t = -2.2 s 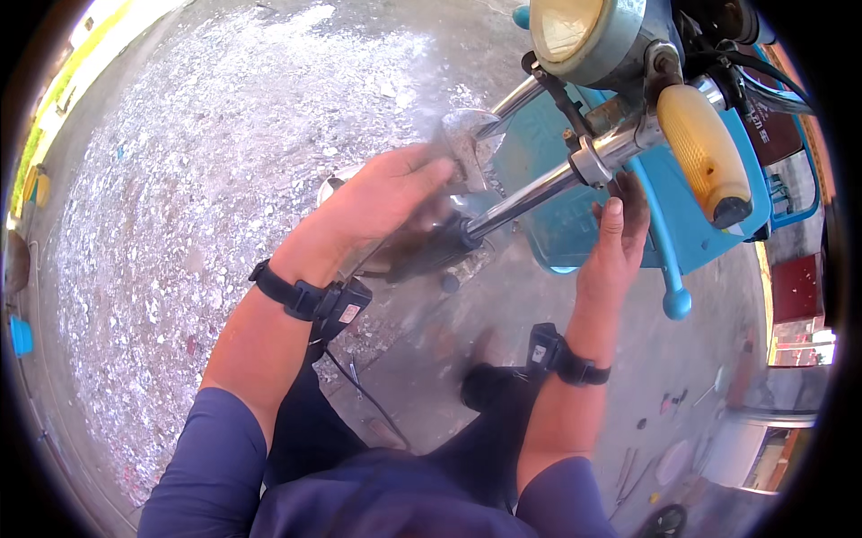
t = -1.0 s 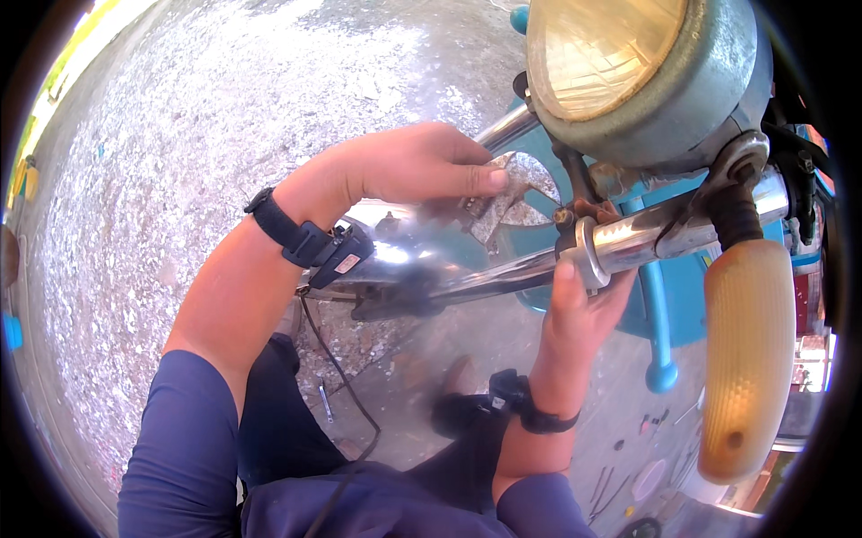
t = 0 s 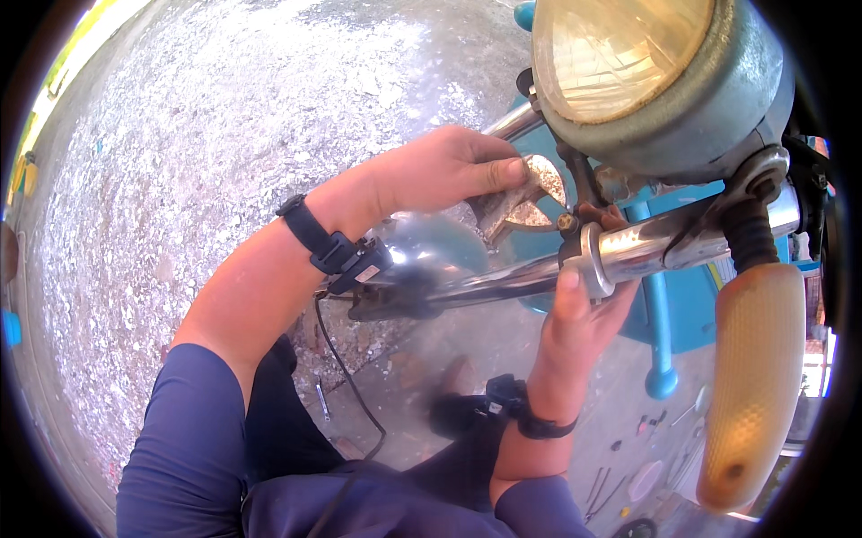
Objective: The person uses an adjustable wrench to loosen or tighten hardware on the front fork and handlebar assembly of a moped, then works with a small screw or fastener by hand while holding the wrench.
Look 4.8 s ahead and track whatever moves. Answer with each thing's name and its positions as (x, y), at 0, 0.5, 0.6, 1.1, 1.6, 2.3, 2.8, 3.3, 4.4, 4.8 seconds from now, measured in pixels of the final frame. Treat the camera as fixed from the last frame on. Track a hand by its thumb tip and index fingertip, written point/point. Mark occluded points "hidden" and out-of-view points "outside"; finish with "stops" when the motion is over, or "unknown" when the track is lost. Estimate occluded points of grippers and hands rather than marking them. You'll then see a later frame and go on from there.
large adjustable wrench: (498, 207) (505, 204) (509, 203) (475, 173) (468, 174) (435, 179) (422, 191) (427, 231) (470, 284) (418, 225)
left hand: (528, 170)/(519, 180) (543, 168)/(531, 172) (546, 167)/(533, 170) (457, 188)/(454, 155) (444, 186)/(425, 163) (414, 201)/(370, 182) (419, 217)/(362, 199) (418, 258)/(376, 253) (478, 309)/(461, 312) (420, 258)/(391, 223)
right hand: (569, 269)/(625, 211) (573, 268)/(627, 211) (574, 268)/(627, 212) (568, 260)/(629, 208) (573, 258)/(627, 211) (566, 247)/(620, 207) (575, 242)/(622, 206) (575, 240)/(614, 204) (597, 244)/(616, 205) (604, 243)/(624, 202)

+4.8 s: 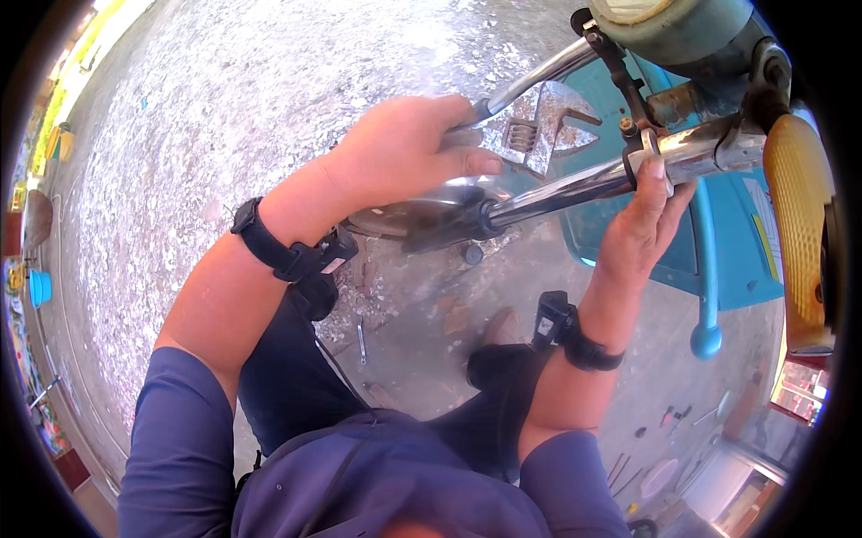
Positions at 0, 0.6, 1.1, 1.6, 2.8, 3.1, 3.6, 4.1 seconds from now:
large adjustable wrench: (485, 134) (522, 99) (531, 99) (531, 102) (538, 111) (537, 111) (501, 111) (491, 134)
left hand: (486, 164)/(458, 133) (522, 131)/(498, 87) (519, 127)/(507, 93) (520, 140)/(504, 92) (546, 157)/(515, 108) (546, 151)/(516, 109) (480, 129)/(445, 112) (472, 157)/(425, 149)

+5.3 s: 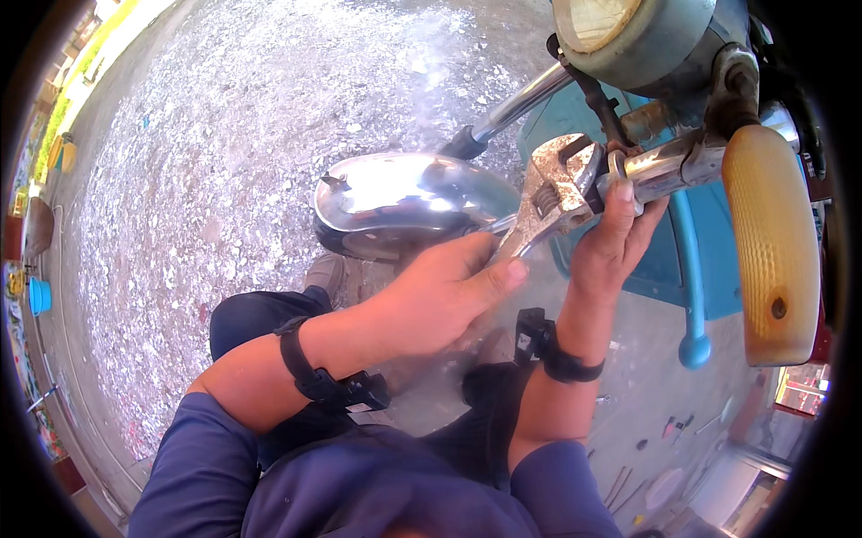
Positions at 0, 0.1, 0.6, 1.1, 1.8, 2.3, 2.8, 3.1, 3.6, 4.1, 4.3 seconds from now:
large adjustable wrench: (519, 237) (498, 231) (479, 230) (516, 194) (498, 153) (502, 162) (505, 165) (495, 166) (487, 170) (447, 314) (511, 289)
left hand: (519, 265)/(500, 290) (502, 258)/(484, 278) (475, 267)/(466, 250) (462, 224)/(463, 188) (455, 158)/(450, 130) (463, 173)/(445, 147) (470, 188)/(449, 161) (466, 187)/(443, 163) (463, 199)/(430, 184) (479, 268)/(472, 292) (531, 288)/(520, 310)
right hand: (623, 182)/(643, 150) (621, 181)/(642, 149) (662, 197)/(646, 150) (641, 207)/(636, 163) (641, 200)/(629, 154) (642, 200)/(630, 151) (616, 210)/(615, 170) (628, 206)/(624, 166) (639, 196)/(629, 152) (644, 197)/(634, 151) (646, 198)/(633, 152)

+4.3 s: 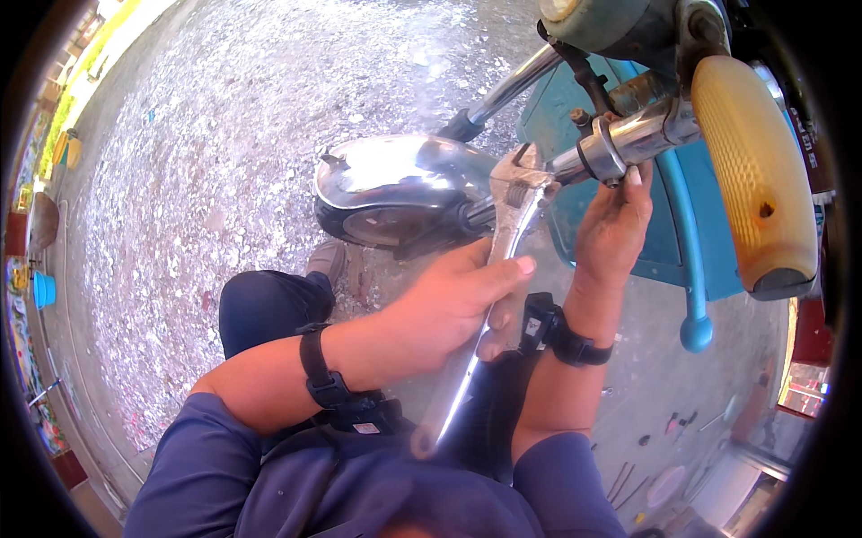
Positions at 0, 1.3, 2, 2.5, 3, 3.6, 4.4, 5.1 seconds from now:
large adjustable wrench: (501, 256) (527, 253) (550, 258) (463, 259) (429, 248) (424, 260) stops
left hand: (521, 254)/(511, 279) (553, 178)/(552, 216) (556, 164)/(558, 204) (489, 189)/(495, 215) (450, 209)/(450, 236) (446, 219)/(443, 247) stops
right hand: (638, 169)/(624, 126) (642, 169)/(626, 125) (637, 172)/(628, 127) (740, 173)/(718, 122) (763, 125)/(724, 93) (781, 110)/(738, 98) (784, 105)/(743, 79) (780, 92)/(752, 83)

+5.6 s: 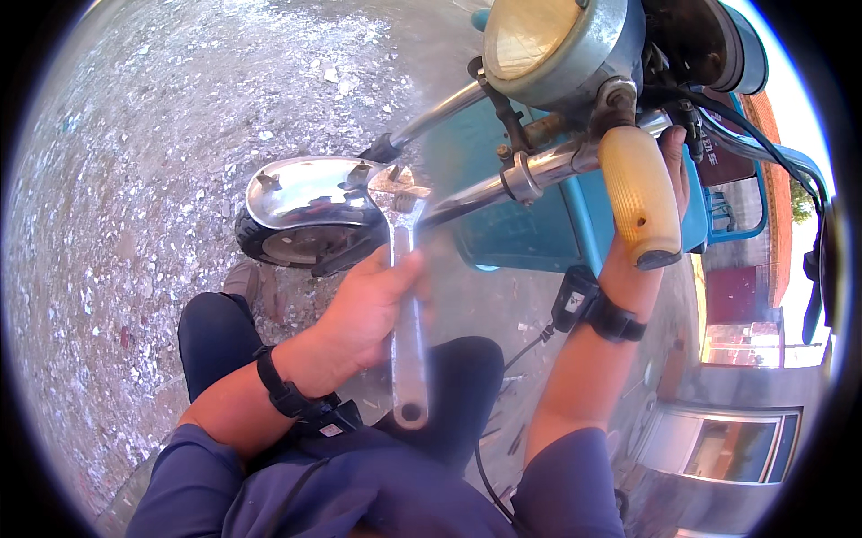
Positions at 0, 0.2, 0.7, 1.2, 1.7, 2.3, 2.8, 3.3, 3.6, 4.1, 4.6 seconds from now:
large adjustable wrench: (404, 276) (414, 258) (443, 259) (469, 260) (492, 258) (472, 258) (478, 253) (468, 252) (480, 255) (440, 252) (429, 252)
left hand: (418, 245)/(429, 252) (417, 216)/(433, 228) (447, 203)/(465, 217) (465, 193)/(478, 212) (483, 197)/(491, 217) (474, 199)/(483, 220) (479, 198)/(486, 218) (463, 193)/(474, 217) (484, 198)/(492, 222) (455, 200)/(463, 224) (441, 196)/(447, 224)
right hand: (683, 130)/(651, 126) (684, 129)/(653, 122) (683, 128)/(655, 120) (685, 131)/(660, 120) (688, 133)/(661, 122) (690, 133)/(663, 124) (690, 136)/(661, 125) (684, 133)/(657, 126) (686, 128)/(653, 124) (657, 138)/(639, 126) (670, 133)/(646, 125)

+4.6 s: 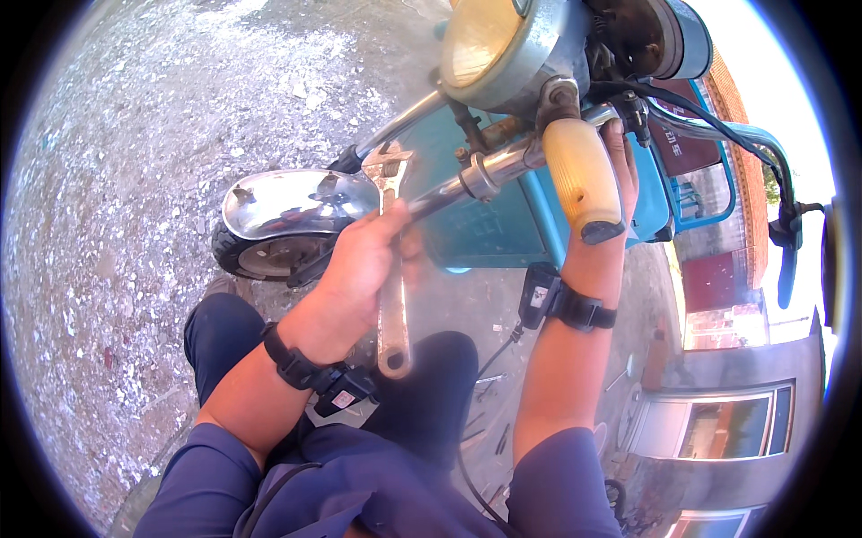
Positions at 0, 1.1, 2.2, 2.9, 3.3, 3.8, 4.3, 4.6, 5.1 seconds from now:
large adjustable wrench: (392, 253) (367, 189) (646, 85) (663, 90) (660, 89) (641, 84) (681, 70) (644, 81) (685, 71)
left hand: (400, 200)/(408, 225) (396, 181)/(397, 188) (637, 66)/(635, 41) (647, 81)/(642, 52) (650, 76)/(643, 46) (628, 74)/(616, 44) (664, 69)/(649, 35) (633, 72)/(620, 42) (659, 72)/(647, 40)
right hand: (616, 123)/(594, 118) (601, 112)/(589, 111) (575, 100)/(568, 93) (580, 102)/(571, 93) (576, 101)/(568, 95) stops

